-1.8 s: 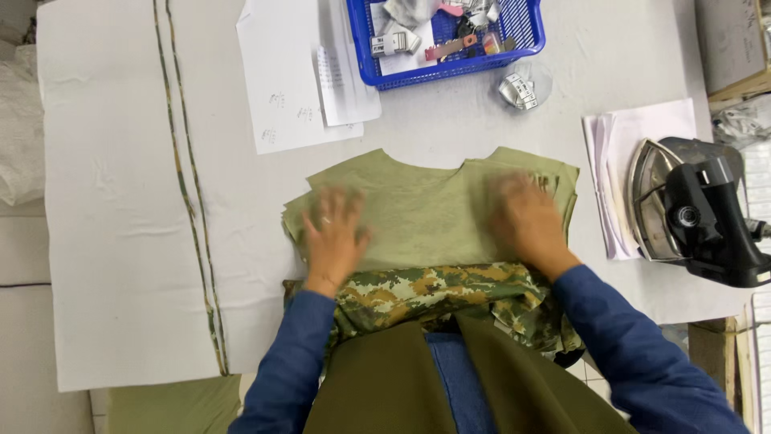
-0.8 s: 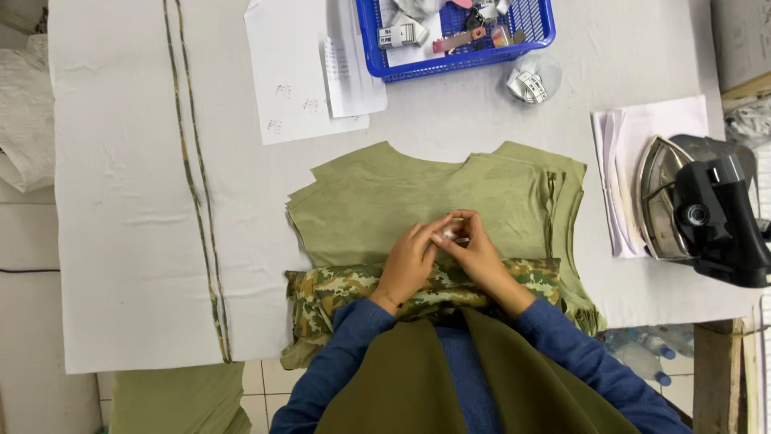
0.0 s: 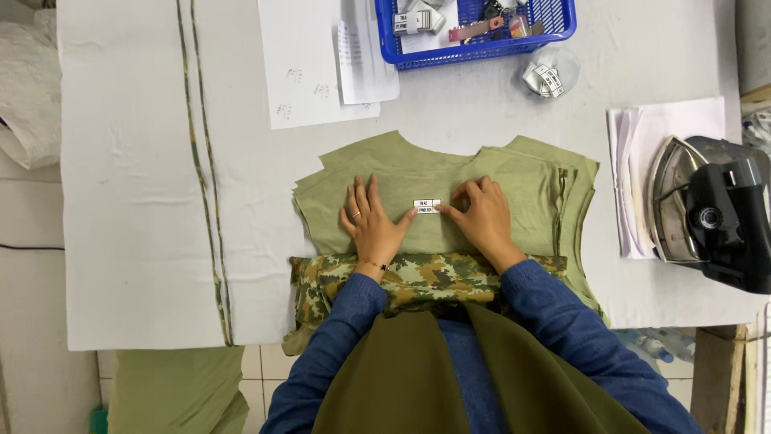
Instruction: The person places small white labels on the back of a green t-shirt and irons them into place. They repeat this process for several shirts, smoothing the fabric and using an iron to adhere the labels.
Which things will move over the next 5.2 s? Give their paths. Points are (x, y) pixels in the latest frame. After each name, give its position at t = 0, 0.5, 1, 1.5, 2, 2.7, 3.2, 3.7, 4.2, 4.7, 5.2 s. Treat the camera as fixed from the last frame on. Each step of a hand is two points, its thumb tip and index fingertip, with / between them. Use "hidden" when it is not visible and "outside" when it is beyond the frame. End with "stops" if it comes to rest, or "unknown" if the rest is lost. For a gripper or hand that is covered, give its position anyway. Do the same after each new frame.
black and steel iron: (717, 213) (717, 213) (717, 213) (718, 209) (424, 198) (712, 211) stops
green and camouflage shirt panel: (431, 278) (431, 278) (431, 278) (431, 278) (431, 278) (431, 278) (428, 282) (433, 281) (430, 266) (439, 210) (438, 205)
left hand: (415, 211)/(373, 178) (415, 213)/(374, 178) (407, 210)/(379, 178) (314, 200)/(300, 179) (290, 204)/(273, 188) (292, 201)/(276, 187) (427, 283)/(425, 258) (402, 269)/(411, 250) (402, 245)/(405, 241) (328, 192)/(327, 193) (335, 175)/(329, 173)
right hand: (442, 209)/(460, 200) (439, 210)/(460, 201) (440, 207)/(461, 202) (719, 165)/(754, 157) (374, 228)/(378, 191) (700, 163)/(739, 165) (445, 279)/(444, 276) (465, 263)/(465, 263) (442, 265)/(451, 255) (539, 194)/(538, 178) (545, 164)/(546, 157)

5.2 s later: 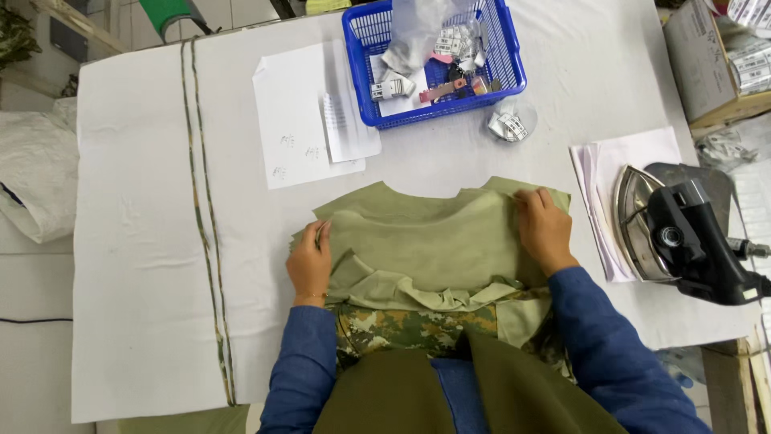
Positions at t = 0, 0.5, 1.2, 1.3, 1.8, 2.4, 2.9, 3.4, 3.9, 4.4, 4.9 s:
small white label: hidden hidden hidden hidden hidden (515, 121) (423, 264) (420, 245) stops
green and camouflage shirt panel: (428, 295) (417, 295) (430, 304) (429, 332) (432, 323) stops
left hand: (328, 227)/(323, 226) (373, 237)/(370, 228) (339, 340)/(351, 321) (335, 360)/(351, 355) (428, 282)/(426, 256) (381, 243)/(361, 223) (420, 270)/(413, 270) (403, 252)/(364, 222) (405, 252)/(365, 222) stops
right hand: (520, 201)/(519, 195) (394, 296)/(392, 290) (540, 284)/(519, 268) (526, 354)/(510, 343) (477, 217)/(482, 189) (510, 125)/(513, 114) (431, 264)/(429, 251) (432, 249)/(451, 236) stops

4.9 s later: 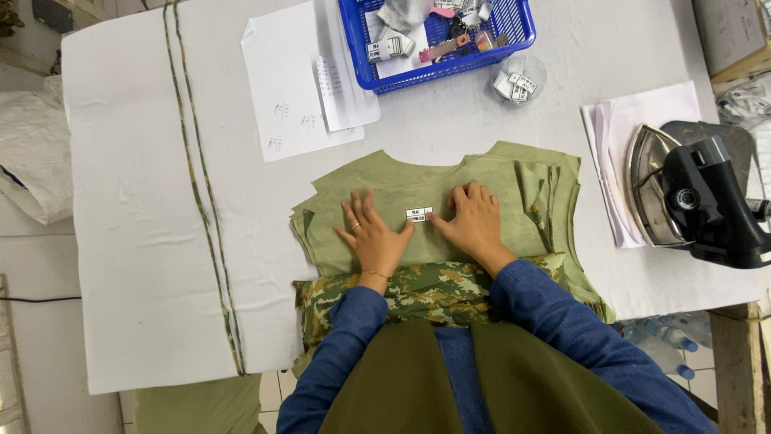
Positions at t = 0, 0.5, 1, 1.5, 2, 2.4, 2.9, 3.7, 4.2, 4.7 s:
black and steel iron: (696, 197) (693, 192) (435, 207) (578, 185) (698, 201) stops
green and camouflage shirt panel: (431, 292) (431, 292) (431, 292) (431, 292) (431, 292) (431, 293) (431, 259) (420, 225) (423, 216) (423, 216)
left hand: (411, 223)/(370, 193) (306, 225)/(292, 212) (300, 223)/(295, 228) (299, 224)/(290, 231) (325, 231)/(314, 221) (425, 297)/(423, 287) (321, 250)/(315, 237) (329, 197)/(326, 198) (363, 200)/(331, 179) (383, 214)/(366, 185)
right hand: (432, 219)/(453, 210) (686, 157)/(722, 146) (388, 229)/(391, 198) (531, 162)/(562, 148) (567, 214)/(597, 185) (434, 292)/(441, 287) (553, 221)/(543, 203) (505, 170)/(505, 163) (485, 169)/(510, 131) (468, 179)/(465, 157)

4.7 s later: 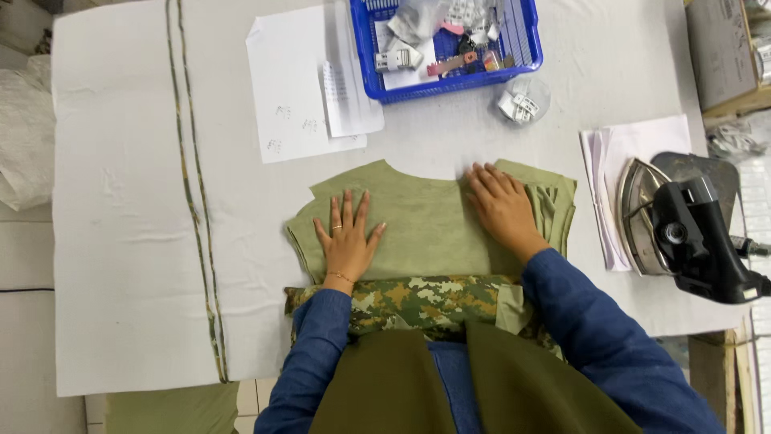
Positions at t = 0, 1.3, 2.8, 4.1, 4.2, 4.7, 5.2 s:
black and steel iron: (687, 229) (687, 229) (687, 229) (599, 221) (518, 220) (500, 210) (688, 222)
small white label: hidden (430, 262) (420, 233) stops
left hand: (383, 225)/(367, 195) (426, 263)/(436, 258) (409, 240)/(366, 206) (303, 228)/(290, 209) (295, 228)/(291, 209) (284, 233)/(279, 212) (293, 246)/(296, 221)
right hand: (469, 195)/(467, 173) (432, 254)/(434, 245) (432, 238)/(452, 221) (566, 208)/(583, 192) (478, 237)/(476, 205) (458, 219)/(469, 191) (668, 188)/(731, 161)

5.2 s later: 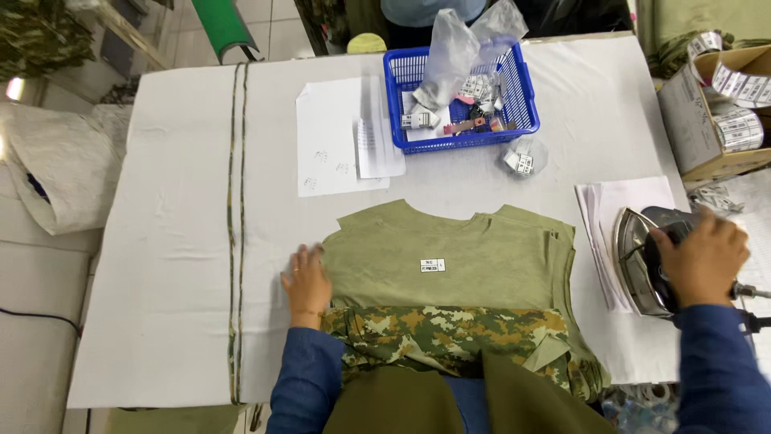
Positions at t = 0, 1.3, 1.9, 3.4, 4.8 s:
green and camouflage shirt panel: (441, 335) (442, 276) (438, 271) (439, 262) (439, 262)
left hand: (319, 268)/(323, 248) (372, 251)/(369, 244) (362, 241)/(363, 246) (406, 270)/(400, 238) (391, 257)/(376, 230)
right hand: (653, 233)/(703, 211) (512, 239)/(518, 239) (500, 244)/(501, 237) (460, 273)/(463, 234) (540, 164)/(541, 151)

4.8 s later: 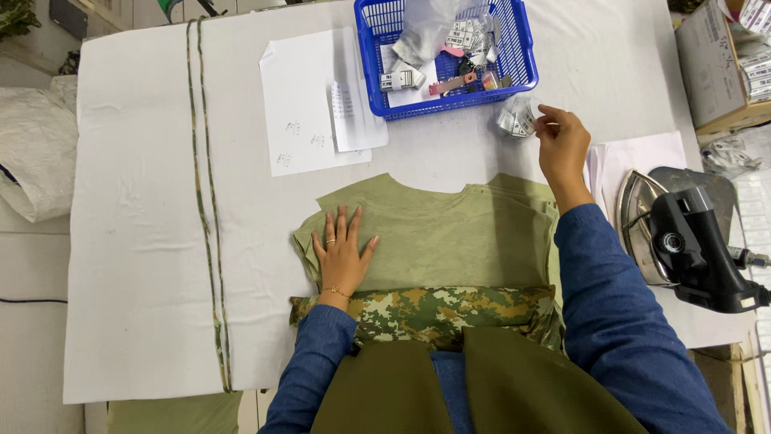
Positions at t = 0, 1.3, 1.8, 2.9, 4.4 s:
small white label: (534, 111) (386, 248) (423, 251) (423, 246) (423, 245)
left hand: (376, 238)/(359, 209) (388, 252)/(396, 239) (417, 255)/(408, 255) (410, 249)/(367, 217) (413, 248)/(377, 216)
right hand: (539, 125)/(540, 109) (497, 178)/(498, 169) (430, 251)/(431, 247) (434, 250)/(453, 237) (435, 251)/(455, 237)

